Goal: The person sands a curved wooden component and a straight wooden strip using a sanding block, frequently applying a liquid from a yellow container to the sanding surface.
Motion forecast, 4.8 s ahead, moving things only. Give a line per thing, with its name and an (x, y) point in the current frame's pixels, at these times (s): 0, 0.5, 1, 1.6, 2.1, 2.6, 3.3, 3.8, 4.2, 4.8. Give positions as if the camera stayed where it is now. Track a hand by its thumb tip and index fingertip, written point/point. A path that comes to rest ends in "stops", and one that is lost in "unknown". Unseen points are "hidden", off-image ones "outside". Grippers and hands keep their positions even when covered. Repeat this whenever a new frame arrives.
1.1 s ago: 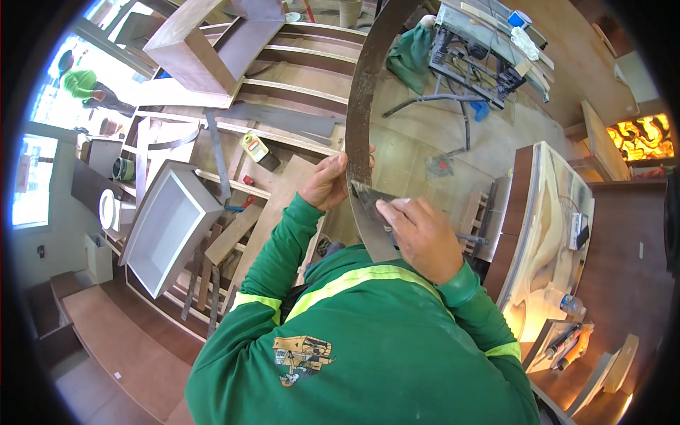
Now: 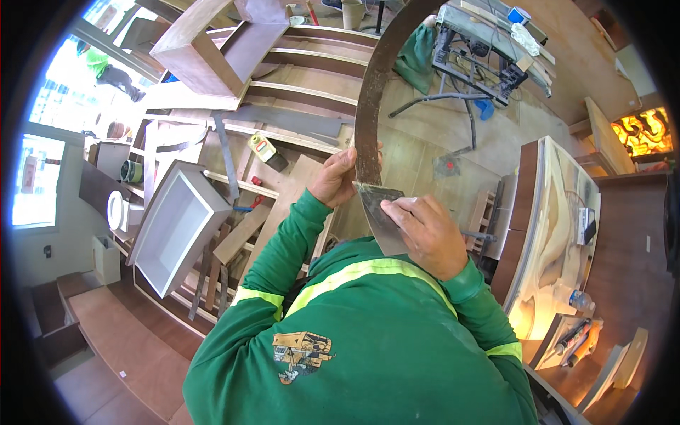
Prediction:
long dark brown wooden strip: (368, 98) (354, 101) (352, 90) (345, 85) (356, 85) (330, 83) (330, 85) (296, 90) (303, 99) (294, 133)
flat dark metal scraper: (382, 215) (374, 228) (371, 212) (365, 213) (364, 203) (362, 212) (367, 184) (373, 208) (350, 198) (357, 223)
left hand: (349, 151)/(377, 145) (337, 138)/(366, 134) (336, 116)/(362, 120) (326, 107)/(358, 114) (334, 101)/(362, 106) (312, 95)/(336, 93) (307, 98)/(337, 97) (280, 123)/(310, 120) (294, 145)/(325, 138) (302, 184)/(321, 171)
right hand: (407, 227)/(388, 202) (407, 244)/(387, 224) (402, 233)/(382, 211) (400, 232)/(375, 209) (393, 226)/(372, 201) (388, 236)/(370, 212) (407, 211)/(385, 185) (417, 218)/(394, 204) (388, 196)/(362, 191) (390, 214)/(368, 215)

